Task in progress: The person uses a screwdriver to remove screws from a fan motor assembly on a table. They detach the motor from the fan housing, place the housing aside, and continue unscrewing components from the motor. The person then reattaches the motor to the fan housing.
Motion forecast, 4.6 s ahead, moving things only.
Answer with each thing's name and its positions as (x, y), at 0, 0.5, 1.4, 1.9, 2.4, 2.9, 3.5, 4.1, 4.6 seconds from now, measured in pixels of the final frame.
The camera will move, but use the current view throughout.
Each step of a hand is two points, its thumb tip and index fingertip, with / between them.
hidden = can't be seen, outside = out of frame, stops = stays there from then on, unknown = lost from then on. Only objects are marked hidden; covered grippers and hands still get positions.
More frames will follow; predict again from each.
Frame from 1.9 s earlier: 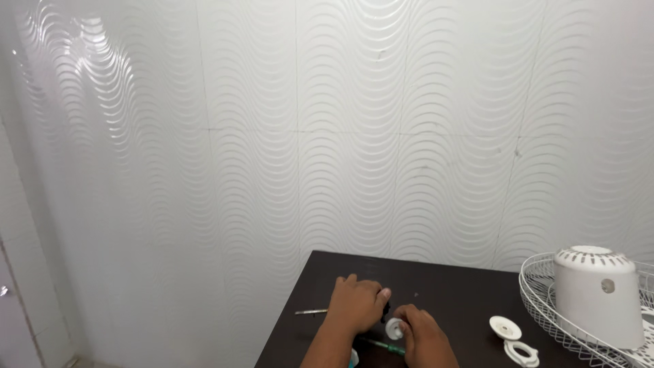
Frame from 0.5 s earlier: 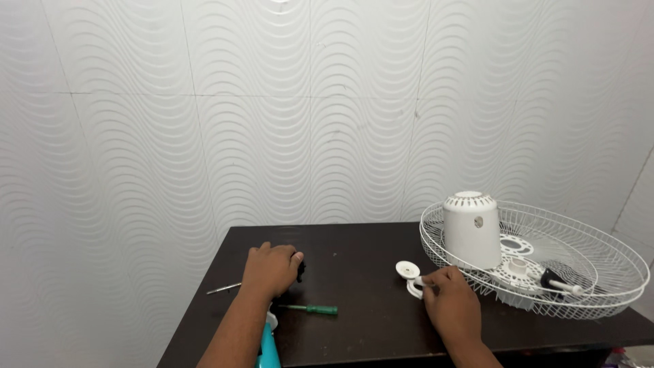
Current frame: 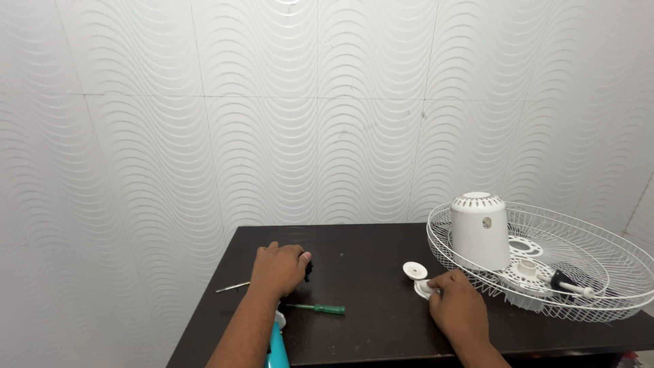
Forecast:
green-handled screwdriver: (318, 308) (318, 308) (338, 273) (333, 271) (318, 280) (317, 280) (315, 281) (321, 289) (344, 275)
grey metal fan motor: (296, 272) (293, 270) (293, 271) (304, 276) (300, 270) (299, 271) (298, 274) (308, 272) (336, 262)
teal fan base and stand: (278, 351) (278, 351) (278, 351) (278, 351) (278, 351) (261, 350) (256, 364) (121, 360) (187, 246)
left hand: (307, 254)/(299, 258) (301, 249)/(294, 259) (288, 239)/(297, 240) (314, 238)/(316, 242) (289, 231)/(292, 233) (282, 342)/(242, 322) outside outside/(216, 326) (229, 306)/(254, 256)
right hand: (434, 295)/(431, 287) (417, 285)/(418, 280) (334, 280)/(340, 269) (313, 288)/(333, 258) (300, 293)/(314, 255) (299, 292)/(315, 257) (296, 295)/(319, 262) (303, 291)/(332, 280) (330, 269)/(355, 272)

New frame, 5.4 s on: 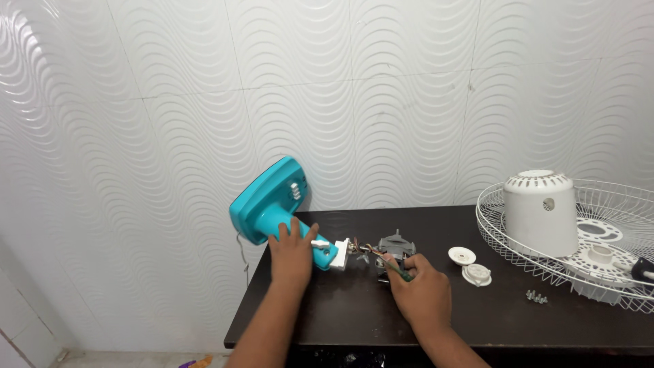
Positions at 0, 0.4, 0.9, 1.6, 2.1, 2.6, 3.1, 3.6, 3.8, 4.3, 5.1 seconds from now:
green-handled screwdriver: (396, 269) (405, 270) (408, 258) (407, 267) (410, 261) (398, 265) (394, 266) (396, 268) (405, 262) stops
grey metal fan motor: (394, 256) (388, 269) (383, 272) (377, 291) (379, 290) (374, 293) (369, 298) (375, 303) (379, 298) (392, 303) (400, 310)
teal fan base and stand: (275, 213) (276, 212) (277, 211) (303, 203) (306, 205) (310, 204) (312, 204) (301, 204) (301, 204) (303, 202) (284, 204)
left hand: (304, 248)/(313, 222) (325, 266)/(295, 229) (331, 246)/(299, 243) (329, 246)/(320, 238) (331, 246)/(320, 237) (330, 244)/(320, 236) (329, 244)/(314, 235) (326, 245)/(307, 234) (328, 245)/(305, 235) (319, 241)/(297, 242) (309, 240)/(297, 235)
right hand: (384, 260)/(404, 275) (391, 259)/(402, 283) (395, 248)/(401, 265) (391, 261)/(395, 279) (399, 269)/(392, 267) (394, 273)/(390, 273) (391, 277)/(386, 280) (391, 275)/(389, 284) (397, 269)/(394, 277) (402, 273)/(400, 276) (399, 266)/(395, 276)

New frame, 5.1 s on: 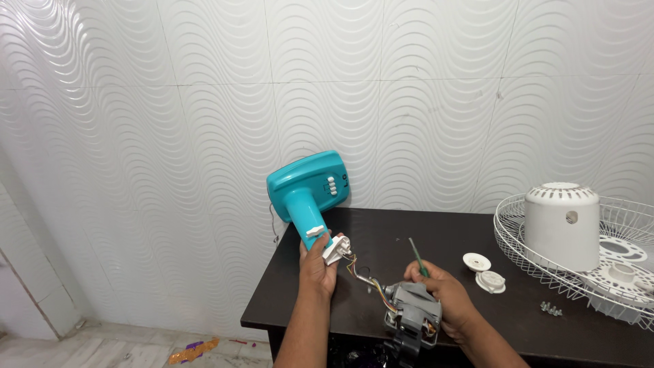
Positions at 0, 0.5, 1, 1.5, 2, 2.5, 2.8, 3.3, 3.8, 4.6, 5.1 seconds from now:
green-handled screwdriver: (421, 265) (419, 266) (416, 267) (435, 261) (449, 258) (452, 258) (445, 257) (440, 259) (434, 258) (426, 252) (427, 255)
grey metal fan motor: (413, 312) (406, 307) (414, 313) (396, 280) (391, 262) (393, 263) stops
teal fan base and stand: (305, 198) (272, 204) (251, 199) (270, 197) (296, 195) (333, 198) stops
left hand: (327, 235)/(313, 229) (298, 233)/(301, 228) (288, 229)/(293, 219) (297, 230)/(300, 223) (318, 231)/(313, 222) (343, 234)/(332, 225) (345, 235)/(338, 228) (374, 251)/(365, 255) (370, 265)/(372, 249) (366, 260)/(370, 249) (369, 259)/(372, 249)
right hand: (414, 268)/(409, 278) (410, 272)/(404, 279) (410, 279)/(404, 284) (424, 262)/(415, 269) (439, 256)/(429, 256) (441, 258)/(431, 258) (435, 259)/(425, 259) (428, 260)/(421, 259) (423, 258)/(415, 263) stops

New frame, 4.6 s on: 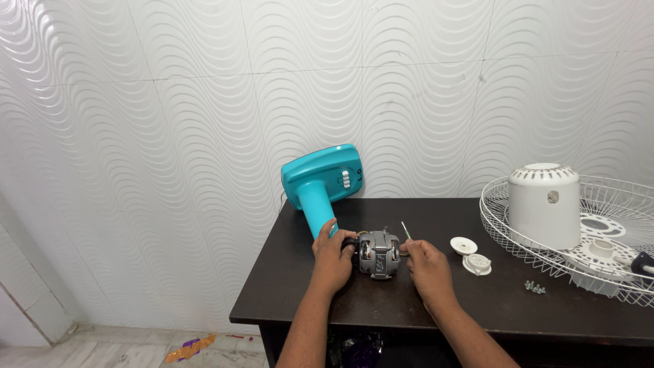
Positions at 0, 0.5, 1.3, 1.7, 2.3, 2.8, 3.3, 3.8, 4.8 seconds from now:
green-handled screwdriver: (410, 238) (411, 241) (414, 233) (409, 236) (409, 234) (408, 236) (418, 236) (419, 252) (432, 251)
grey metal fan motor: (377, 255) (382, 254) (384, 246) (386, 245) (381, 243) (381, 242) (381, 240) (383, 235) (388, 237)
left hand: (352, 250)/(356, 239) (354, 249)/(357, 238) (362, 256)/(362, 239) (371, 262)/(367, 242) (361, 242)/(360, 235) (363, 243)/(360, 238) (366, 243)/(361, 240) (389, 248)/(370, 236) (407, 265)/(382, 220)
right hand: (409, 243)/(399, 252) (406, 246)/(401, 254) (413, 241)/(404, 236) (409, 243)/(404, 233) (411, 241)/(404, 236) (409, 242)/(402, 236) (419, 240)/(414, 236) (419, 254)/(419, 256) (435, 252)/(430, 252)

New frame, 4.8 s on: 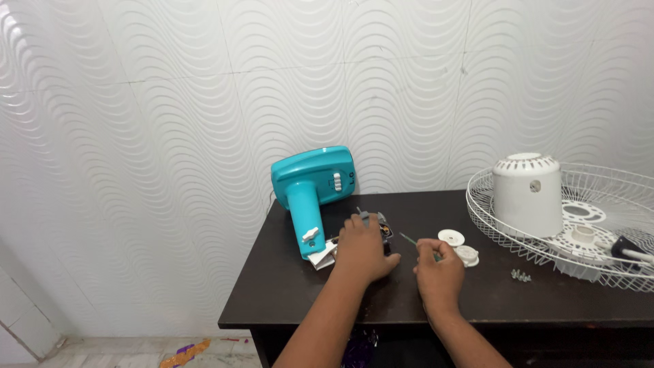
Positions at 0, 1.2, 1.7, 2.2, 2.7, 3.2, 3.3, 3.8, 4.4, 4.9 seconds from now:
green-handled screwdriver: (419, 245) (425, 247) (419, 244) (414, 246) (410, 247) (409, 248) (408, 249) (410, 252) stops
grey metal fan motor: (376, 233) (374, 213) (379, 237) (375, 234) (377, 236) stops
left hand: (395, 260)/(369, 216) (389, 208)/(354, 204) (377, 224)/(348, 234) (371, 225)/(349, 232) (371, 227)/(345, 229) (371, 227)/(346, 229) (371, 228)/(347, 225) (373, 229)/(355, 224) (375, 228)/(354, 227) (377, 230)/(358, 229)
right hand: (422, 246)/(417, 246) (423, 243)/(420, 241) (420, 242)/(416, 241) (423, 243)/(415, 246) (415, 245)/(410, 245) (415, 244)/(409, 245) (415, 245)/(409, 246) (418, 248)/(412, 248) (416, 250)/(412, 249) (414, 253)/(412, 263)

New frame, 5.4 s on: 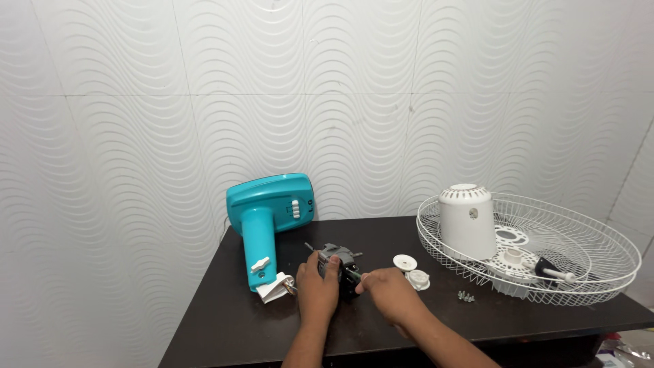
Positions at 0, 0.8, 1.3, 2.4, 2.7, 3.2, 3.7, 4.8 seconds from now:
green-handled screwdriver: (357, 275) (361, 280) (370, 292) (369, 295) (373, 294) (369, 292) (359, 292) (368, 295)
right hand: (366, 275)/(361, 292) (367, 279)/(374, 285) (360, 283)/(361, 284) (360, 285)/(360, 283) (361, 286)/(362, 293) (360, 282)/(357, 278) (351, 288)/(353, 284) (356, 284)/(361, 296)

